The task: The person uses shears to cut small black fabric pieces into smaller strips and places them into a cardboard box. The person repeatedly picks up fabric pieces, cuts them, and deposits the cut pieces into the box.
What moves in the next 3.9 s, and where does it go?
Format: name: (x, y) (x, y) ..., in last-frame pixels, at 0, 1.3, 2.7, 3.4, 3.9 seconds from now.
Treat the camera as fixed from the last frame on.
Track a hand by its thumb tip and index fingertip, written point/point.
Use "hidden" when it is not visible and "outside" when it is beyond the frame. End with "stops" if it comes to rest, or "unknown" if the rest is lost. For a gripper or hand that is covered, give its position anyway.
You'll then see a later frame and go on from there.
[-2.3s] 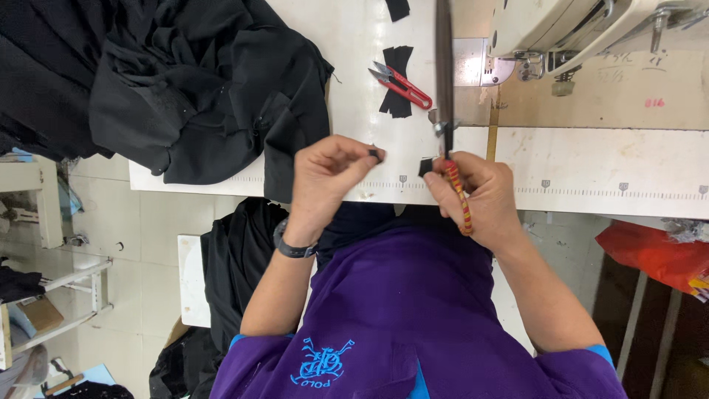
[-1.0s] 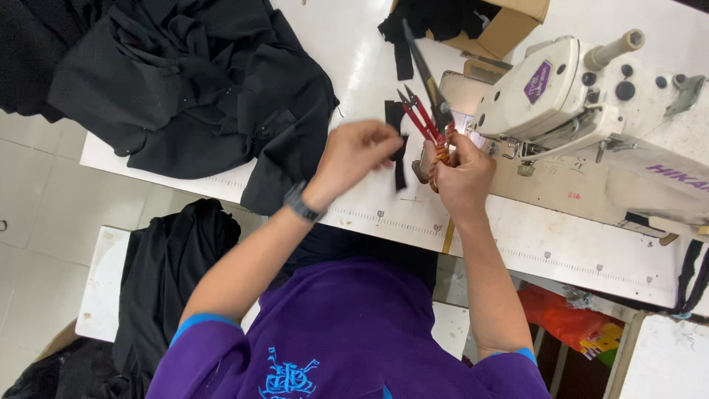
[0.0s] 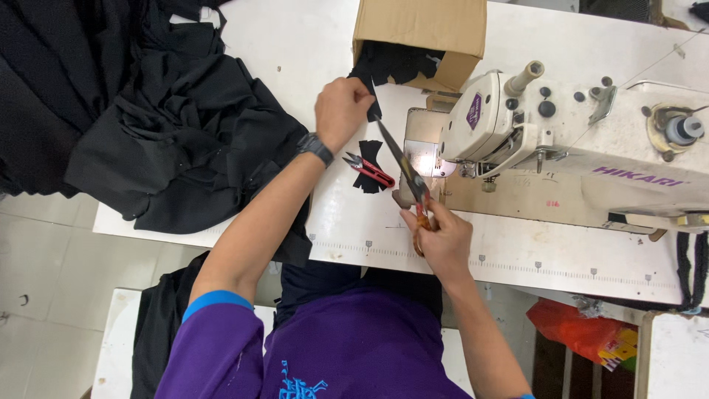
large shears with orange wrapped handles: (415, 183) (433, 214) (433, 181) (430, 191) (369, 201)
black fabric strip: hidden (345, 128) (376, 228) (379, 234) (374, 242)
left hand: (366, 100)/(366, 99) (340, 119)/(349, 115) (376, 236)/(369, 215) (377, 241)/(366, 206) (376, 245)/(378, 241)
right hand: (402, 214)/(416, 211) (418, 247)/(428, 234) (380, 220)/(403, 215) (387, 224)/(412, 218) (371, 228)/(391, 220)

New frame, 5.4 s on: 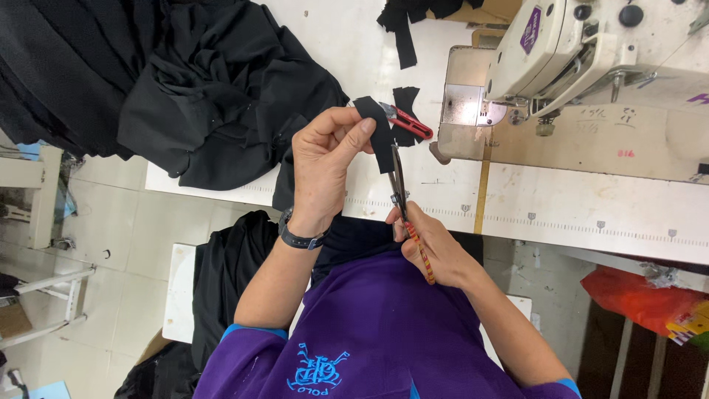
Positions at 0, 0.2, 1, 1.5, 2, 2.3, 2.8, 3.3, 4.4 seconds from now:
large shears with orange wrapped handles: (400, 198) (399, 194) (396, 196) (396, 200) (396, 200) (398, 202) (452, 168) (432, 155) (416, 165)
black fabric strip: (379, 131) (380, 132) (375, 135) (374, 135) (375, 130) (371, 126) (390, 162) (406, 186) (399, 177)
left hand: (367, 124)/(367, 117) (370, 127)/(371, 120) (363, 127)/(364, 122) (365, 126)/(366, 119) (368, 129)/(368, 123) (365, 131)/(366, 125) (382, 159)/(381, 155) (403, 198)/(398, 169) (399, 181)/(396, 176)
right hand: (404, 246)/(388, 222) (401, 238)/(389, 219) (396, 242)/(397, 234) (392, 240)/(405, 243) (391, 239)/(406, 245) (394, 242)/(402, 241) (418, 208)/(425, 191) (413, 186)/(420, 186) (418, 194)/(427, 196)

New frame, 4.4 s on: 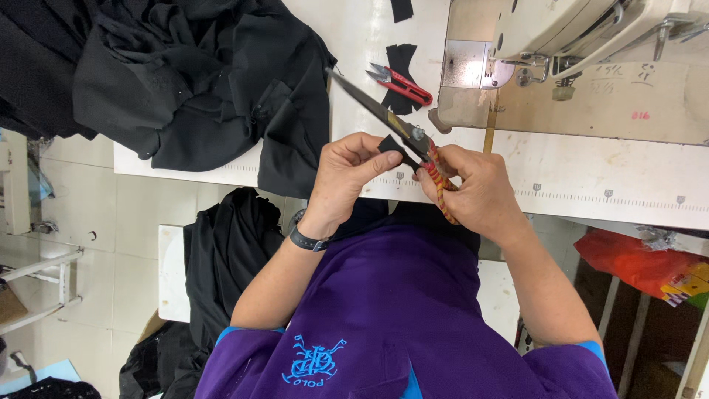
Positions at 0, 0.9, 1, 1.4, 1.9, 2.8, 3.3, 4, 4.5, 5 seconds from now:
large shears with orange wrapped handles: (414, 137) (400, 204) (400, 205) (397, 200) (394, 181) (390, 174) (389, 174) (390, 174) (456, 144) (417, 93)
black fabric strip: (395, 151) (357, 105) (361, 109) (372, 121) (375, 138) (376, 132) (377, 131) (376, 134) (358, 119) (392, 139)
left hand: (395, 155)/(393, 150) (354, 108)/(353, 103) (355, 110)/(353, 103) (364, 123)/(362, 115) (367, 131)/(362, 125) (367, 127)/(365, 126) (369, 128)/(365, 128) (366, 122)/(365, 123) (349, 112)/(341, 109) (391, 139)/(386, 133)
right hand: (417, 170)/(427, 172) (414, 246)/(401, 242) (413, 247)/(400, 242) (406, 242)/(392, 234) (400, 230)/(380, 211) (390, 215)/(390, 213) (390, 217)/(393, 219) (388, 215)/(400, 223) (425, 189)/(432, 177) (397, 151)/(405, 139)

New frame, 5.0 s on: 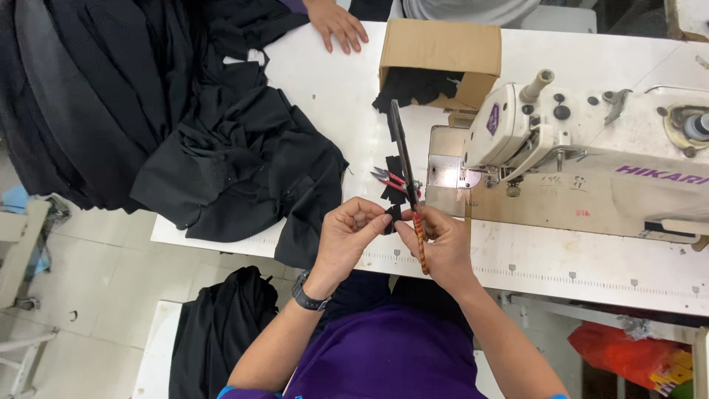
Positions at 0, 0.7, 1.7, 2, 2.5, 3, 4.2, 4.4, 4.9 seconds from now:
large shears with orange wrapped handles: (410, 186) (408, 190) (403, 193) (415, 184) (407, 170) (408, 165) (450, 177) (459, 186) (464, 193)
black fabric strip: (392, 218) (386, 219) (393, 218) (388, 215) (348, 200) (367, 207) hidden hidden hidden
left hand: (391, 218)/(387, 213) (377, 207)/(375, 203) (392, 212)/(391, 204) (388, 205)/(389, 200) (353, 191)/(351, 186) (369, 188)/(367, 185) (401, 121)/(393, 115) (397, 123)/(394, 120) (381, 112)/(385, 112)
right hand: (395, 228)/(402, 219) (393, 228)/(398, 227) (393, 217)/(399, 215) (401, 217)/(406, 212) (412, 198)/(427, 189) (410, 188)/(426, 181) (433, 202)/(448, 198) (439, 210)/(455, 208) (446, 216)/(462, 213)

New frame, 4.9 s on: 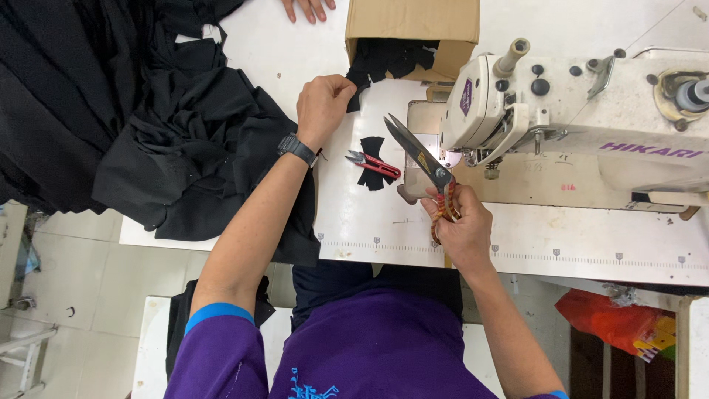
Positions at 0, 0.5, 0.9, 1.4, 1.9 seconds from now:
large shears with orange wrapped handles: (439, 175) (435, 169) (408, 149) (433, 163) (385, 183)
black fabric strip: (354, 95) (357, 121) stops
flared black fabric piece: hidden (349, 90) (368, 160) (365, 208) (379, 210)
left hand: (349, 89)/(354, 89) (343, 81)/(338, 90) (361, 160)/(359, 158) (353, 201)/(354, 201) (378, 221)/(378, 209)
right hand: (420, 201)/(437, 197) (419, 197)/(433, 194) (382, 189)/(395, 187) (380, 198)/(403, 192) (392, 200)/(407, 199)

